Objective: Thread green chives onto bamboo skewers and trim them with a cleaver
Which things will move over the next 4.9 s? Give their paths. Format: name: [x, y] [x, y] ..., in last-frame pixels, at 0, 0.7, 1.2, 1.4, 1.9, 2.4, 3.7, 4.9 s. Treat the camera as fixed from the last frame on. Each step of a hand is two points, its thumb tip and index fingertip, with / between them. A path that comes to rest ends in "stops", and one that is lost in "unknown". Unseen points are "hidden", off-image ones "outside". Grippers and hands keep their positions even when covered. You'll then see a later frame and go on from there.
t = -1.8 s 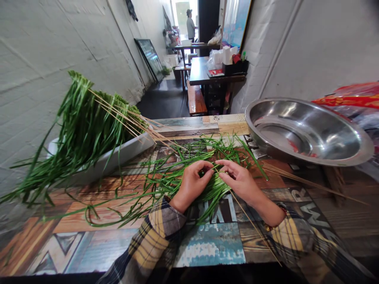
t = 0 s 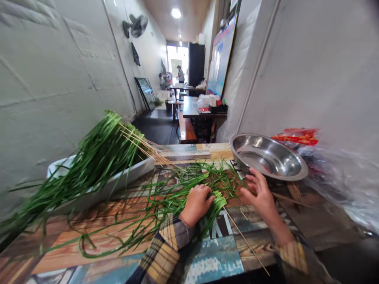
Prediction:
left hand: [214, 199]/[212, 197] [207, 188]/[207, 191] [214, 188]/[209, 198] [215, 189]/[209, 199] [218, 192]/[209, 201] [221, 196]/[212, 204] [201, 184]/[204, 185] [209, 184]/[209, 185]
right hand: [244, 188]/[249, 173] [227, 206]/[222, 202] [226, 204]/[222, 209] [226, 203]/[223, 210] [226, 204]/[223, 213] [224, 206]/[222, 216] [214, 186]/[212, 191] [215, 188]/[208, 184]

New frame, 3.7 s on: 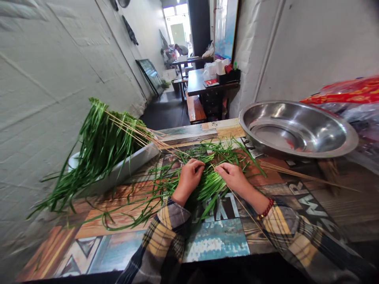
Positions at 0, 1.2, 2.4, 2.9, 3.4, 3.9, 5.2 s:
left hand: [203, 166]/[206, 167] [209, 167]/[210, 168] [210, 168]/[210, 166] [209, 168]/[210, 168] [210, 168]/[210, 168] [209, 167]/[212, 168] [213, 173]/[217, 175]
right hand: [216, 168]/[215, 173] [215, 171]/[208, 166] [216, 171]/[209, 166] [216, 172]/[208, 168] [216, 173]/[208, 168] [217, 173]/[208, 168] [218, 172]/[215, 167]

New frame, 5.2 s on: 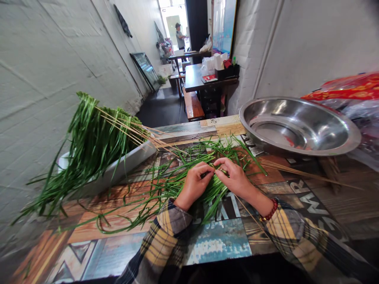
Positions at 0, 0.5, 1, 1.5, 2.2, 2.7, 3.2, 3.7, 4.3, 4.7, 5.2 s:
left hand: [213, 172]/[217, 175] [199, 165]/[203, 164] [199, 166]/[201, 168] [204, 165]/[208, 164] [206, 166]/[209, 168] stops

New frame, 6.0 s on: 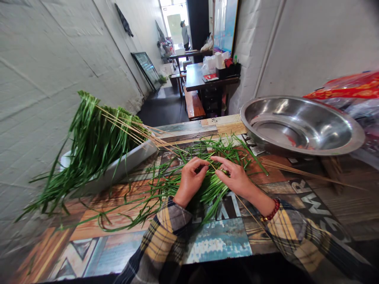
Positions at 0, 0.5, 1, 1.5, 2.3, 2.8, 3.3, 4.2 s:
right hand: [218, 172]/[212, 158] [218, 171]/[214, 164] [216, 169]/[215, 164] [219, 164]/[215, 167] [216, 169]/[211, 164] [216, 170]/[209, 165] [216, 171]/[209, 165] [217, 171]/[212, 160]

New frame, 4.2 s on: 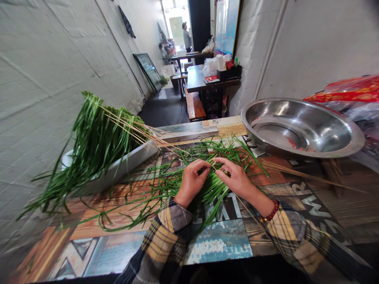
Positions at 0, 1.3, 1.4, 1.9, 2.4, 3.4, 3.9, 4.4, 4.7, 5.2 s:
left hand: [209, 169]/[213, 170] [204, 166]/[206, 168] [204, 166]/[207, 169] [208, 167]/[210, 168] [207, 167]/[210, 168] [210, 168]/[213, 170] [208, 166]/[213, 166] [210, 167]/[213, 166] [206, 165]/[209, 163] [209, 167]/[211, 168]
right hand: [218, 171]/[213, 161] [218, 170]/[213, 168] [218, 170]/[212, 167] [218, 171]/[211, 168] [218, 171]/[210, 167] [218, 171]/[214, 160] [217, 171]/[215, 168] [217, 172]/[213, 168] [217, 172]/[214, 158] [216, 172]/[211, 166]

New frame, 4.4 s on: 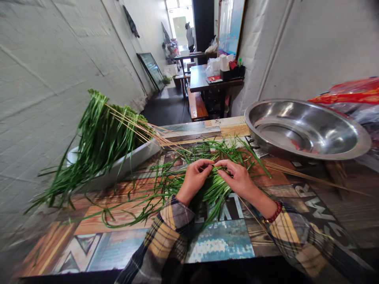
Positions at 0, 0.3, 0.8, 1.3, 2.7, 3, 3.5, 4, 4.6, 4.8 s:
left hand: [213, 167]/[215, 165] [208, 165]/[211, 162] [212, 166]/[214, 167] [211, 166]/[213, 167] [212, 167]/[214, 170] [214, 170]/[217, 173] [203, 167]/[206, 163] [204, 166]/[209, 164] [210, 166]/[214, 167] [210, 166]/[214, 166]
right hand: [219, 171]/[215, 167] [220, 171]/[217, 158] [219, 171]/[214, 166] [220, 171]/[212, 166] [220, 172]/[215, 160] [220, 172]/[217, 165] stops

